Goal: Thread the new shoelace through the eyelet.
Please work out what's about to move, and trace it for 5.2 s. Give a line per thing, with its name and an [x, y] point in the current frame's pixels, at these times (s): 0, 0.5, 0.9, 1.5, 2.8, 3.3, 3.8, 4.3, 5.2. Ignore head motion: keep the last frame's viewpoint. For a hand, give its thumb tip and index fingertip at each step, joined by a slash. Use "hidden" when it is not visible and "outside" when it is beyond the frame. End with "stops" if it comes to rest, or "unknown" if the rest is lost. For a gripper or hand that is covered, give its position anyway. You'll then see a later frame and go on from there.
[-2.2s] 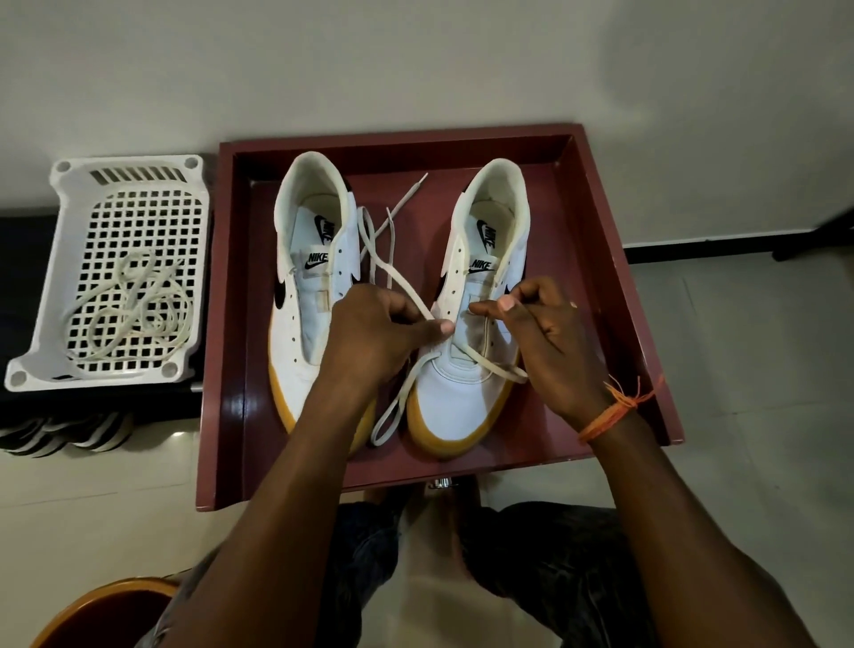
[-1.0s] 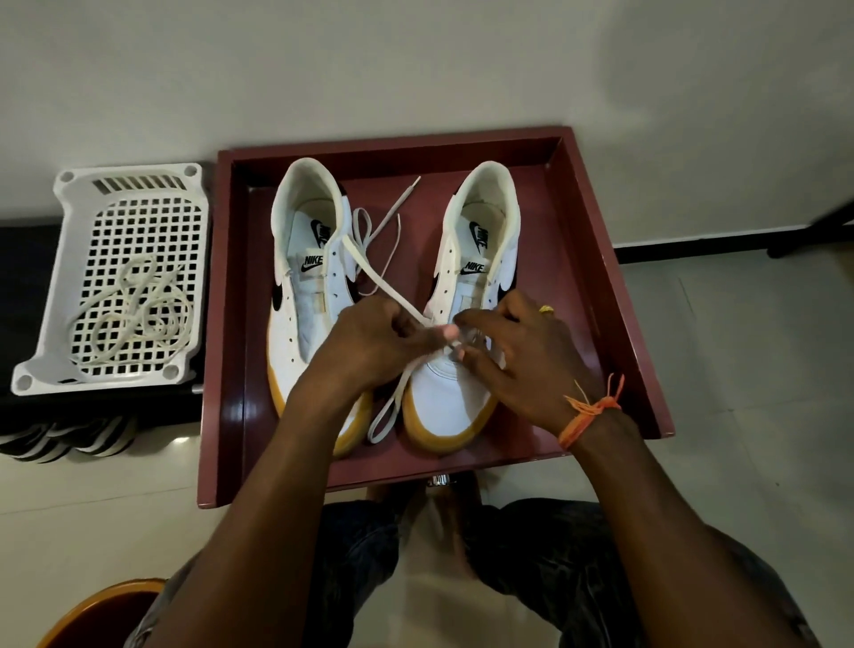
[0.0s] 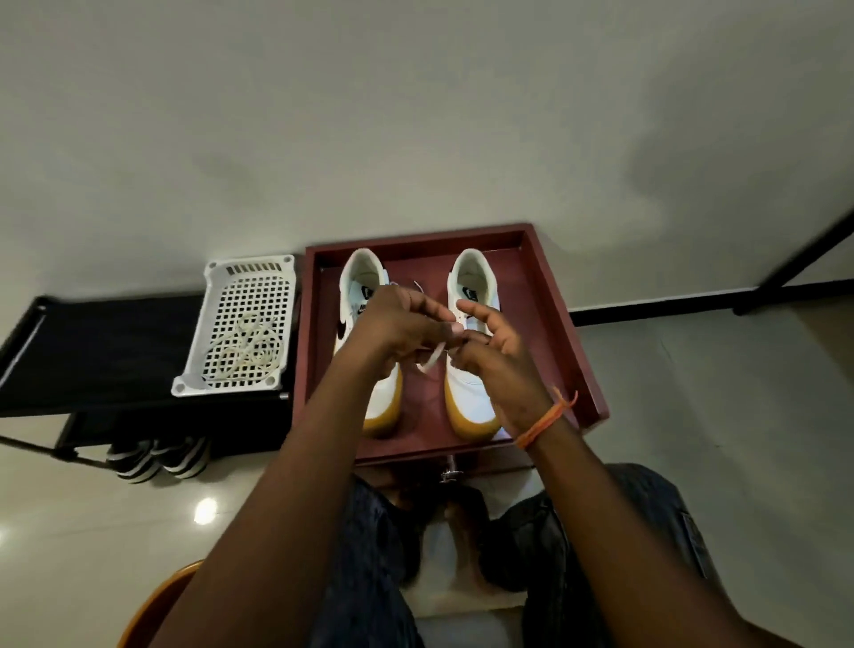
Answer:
white shoelace: [438, 350] [461, 377] [436, 366] [448, 375] [452, 388] [478, 362] [420, 376] [416, 380] [404, 352]
left hand: [462, 336]/[453, 329] [472, 309]/[453, 304] [407, 367]/[406, 373] [398, 420]/[391, 431] [468, 335]/[474, 338] [462, 352]/[467, 350] [474, 350]/[486, 353] [483, 350]/[492, 352] [483, 350]/[487, 359]
right hand: [453, 348]/[454, 309] [461, 344]/[449, 306] [508, 278]/[483, 272] [541, 298]/[524, 266] [499, 319]/[484, 324] [502, 336]/[495, 345] [501, 344]/[497, 349] [501, 360]/[498, 350] [507, 354]/[500, 349]

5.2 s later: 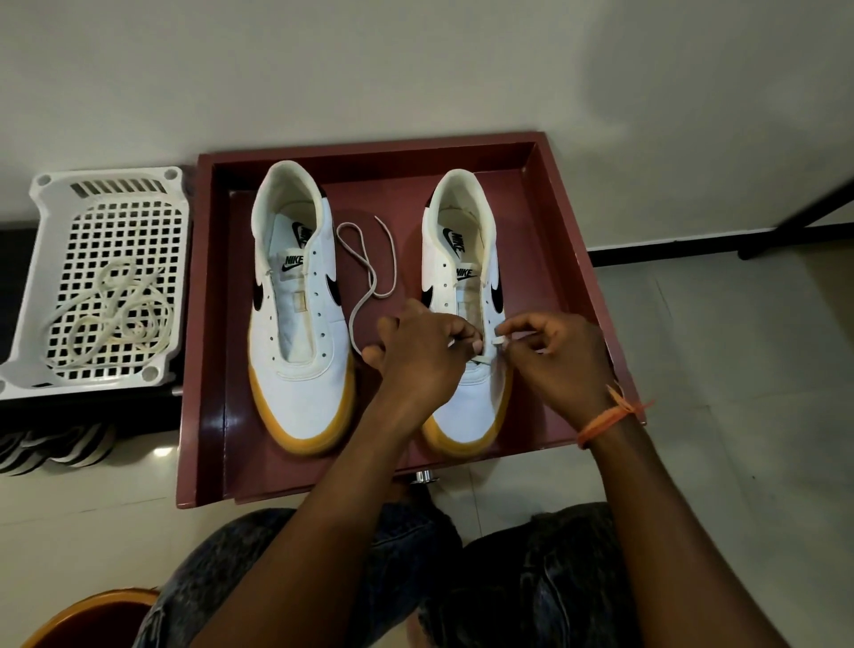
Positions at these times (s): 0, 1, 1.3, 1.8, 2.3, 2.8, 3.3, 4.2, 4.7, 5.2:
white shoelace: [358, 334] [355, 331] [456, 359] [454, 356] [455, 355] [460, 355] [462, 351] [472, 352] [470, 355] [427, 381]
left hand: [477, 331]/[484, 347] [486, 337]/[494, 348] [440, 301]/[459, 291] [457, 318]/[475, 301] [456, 317]/[473, 304] [455, 318]/[473, 309] [454, 318]/[473, 307] [475, 335]/[425, 325] [448, 342]/[423, 365] [356, 338]/[358, 319]
right hand: [511, 338]/[501, 330] [491, 343]/[497, 339] [558, 306]/[562, 311] [483, 346]/[492, 326] [505, 330]/[513, 314] [562, 308]/[564, 319] [487, 345]/[498, 344] [489, 344]/[504, 345] [511, 323]/[515, 316] [538, 371]/[535, 353]

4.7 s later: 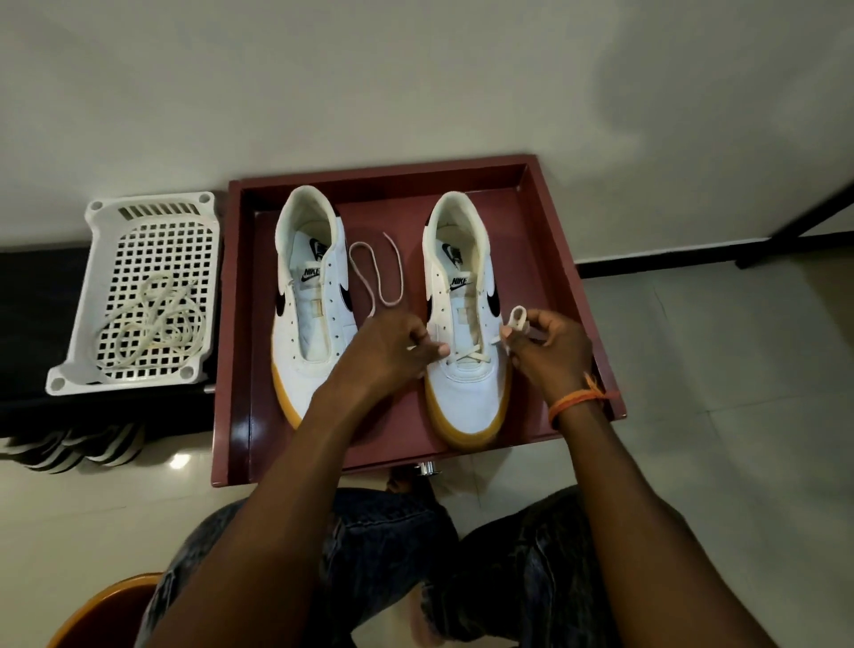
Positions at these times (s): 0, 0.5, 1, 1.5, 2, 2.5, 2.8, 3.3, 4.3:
white shoelace: [467, 354] [424, 365] [201, 608] hidden hidden [404, 428] [421, 416] [423, 404] [475, 353]
left hand: [447, 342]/[425, 362] [367, 329]/[368, 315] unknown
right hand: [505, 326]/[508, 319] [519, 360]/[515, 344] [376, 269]/[347, 352] unknown

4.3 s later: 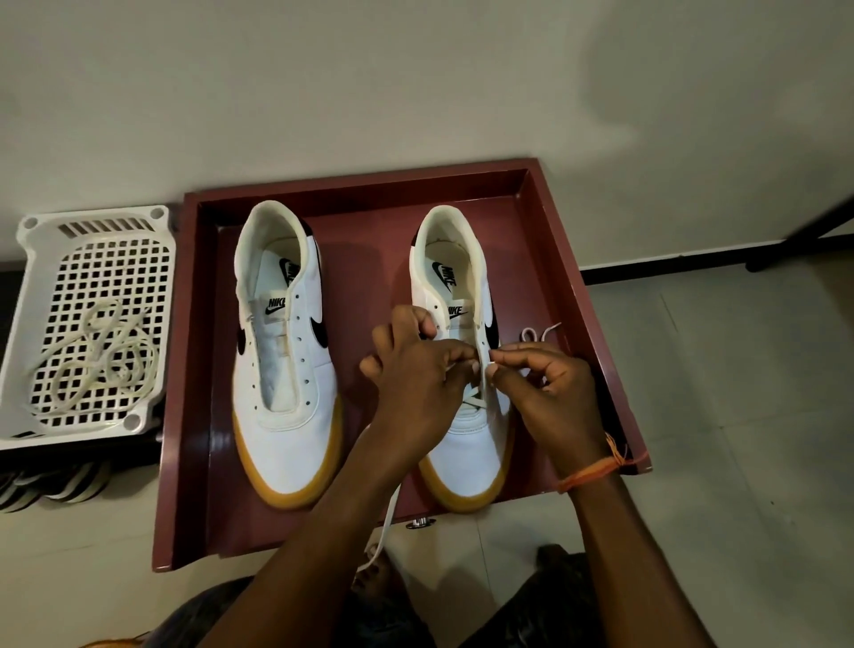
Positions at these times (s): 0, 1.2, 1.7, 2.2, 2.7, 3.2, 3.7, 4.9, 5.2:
white shoelace: [470, 395] [506, 358] [506, 355] [458, 376] [463, 371] [490, 364] [498, 357] [506, 358] [509, 361]
left hand: [474, 356]/[477, 359] [478, 366]/[476, 356] [474, 366]/[471, 348] [416, 341]/[456, 313] [406, 343]/[451, 320] [405, 341]/[454, 319] [402, 338]/[449, 319] [467, 367]/[466, 363] [475, 361]/[474, 371]
right hand: [494, 366]/[492, 350] [574, 335]/[574, 328] [549, 337]/[547, 342] [481, 366]/[487, 359] [488, 355]/[498, 327] [506, 350]/[514, 330] [522, 338]/[525, 352] [483, 359]/[479, 364] [492, 359]/[484, 366]

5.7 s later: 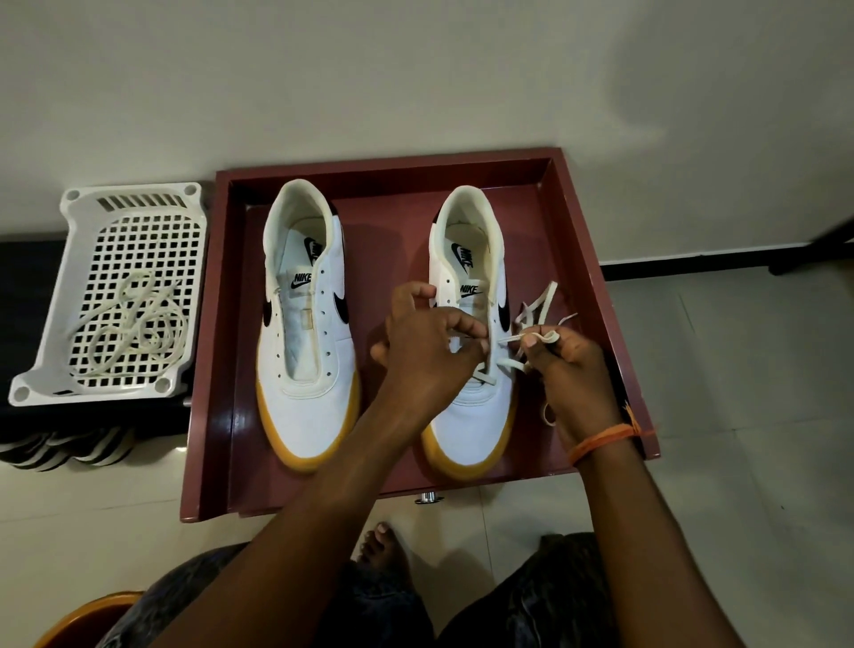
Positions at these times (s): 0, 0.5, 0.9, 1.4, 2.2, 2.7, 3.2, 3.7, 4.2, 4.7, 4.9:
white shoelace: [527, 337] [541, 332] [580, 364] [819, 471] hidden [604, 412] [553, 337] [471, 365] [467, 346] [461, 362] [461, 360]
left hand: [488, 335]/[486, 335] [518, 377]/[498, 374] [580, 426]/[584, 458] outside [761, 247]/[646, 349] [398, 318]/[420, 306] [441, 318]/[446, 332] [435, 306]/[440, 319] [440, 318]/[442, 326] [438, 337]/[436, 334] [440, 338]/[438, 334]
right hand: [527, 334]/[513, 333] [576, 317]/[573, 307] [594, 373]/[506, 400] outside/[787, 344] unknown

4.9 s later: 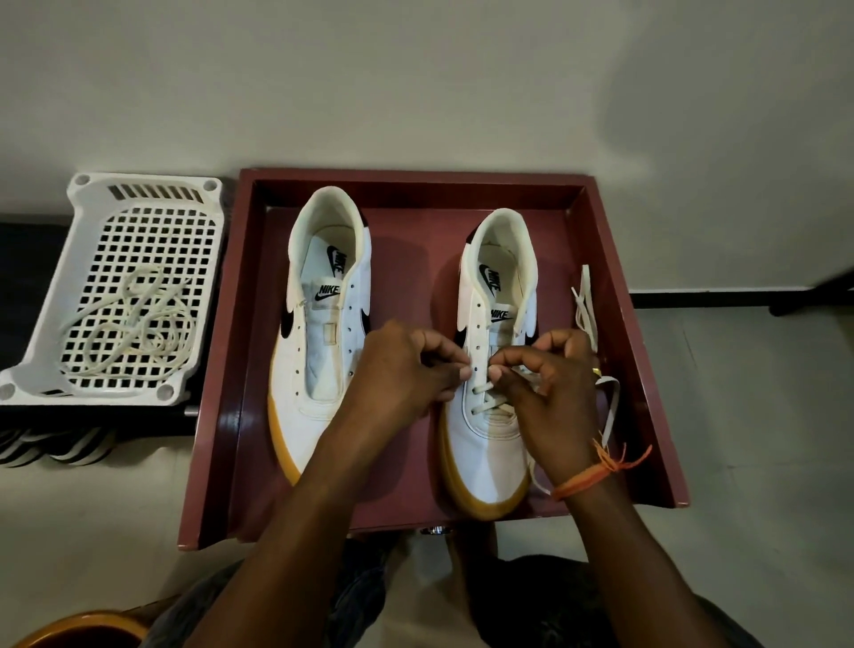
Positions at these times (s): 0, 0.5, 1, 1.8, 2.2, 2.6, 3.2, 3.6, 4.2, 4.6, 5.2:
white shoelace: [491, 390] [487, 391] [481, 386] [464, 361] [491, 376] [500, 377] [507, 379] [514, 379] [536, 379] [535, 378] [526, 377]
left hand: [470, 366]/[469, 361] [474, 369]/[474, 366] [444, 321]/[415, 332] [441, 307]/[422, 340] [475, 347]/[460, 361] [490, 350]/[459, 385] [484, 334]/[451, 377] [474, 347]/[455, 370] stops
right hand: [489, 365]/[490, 358] [474, 369]/[479, 360] [485, 368]/[489, 357] [501, 361]/[488, 348] [503, 338]/[530, 295] [511, 337]/[531, 294] [511, 337]/[532, 293] [546, 320]/[548, 339] [593, 415]/[568, 384] [599, 428]/[576, 358] [587, 386]/[592, 380]

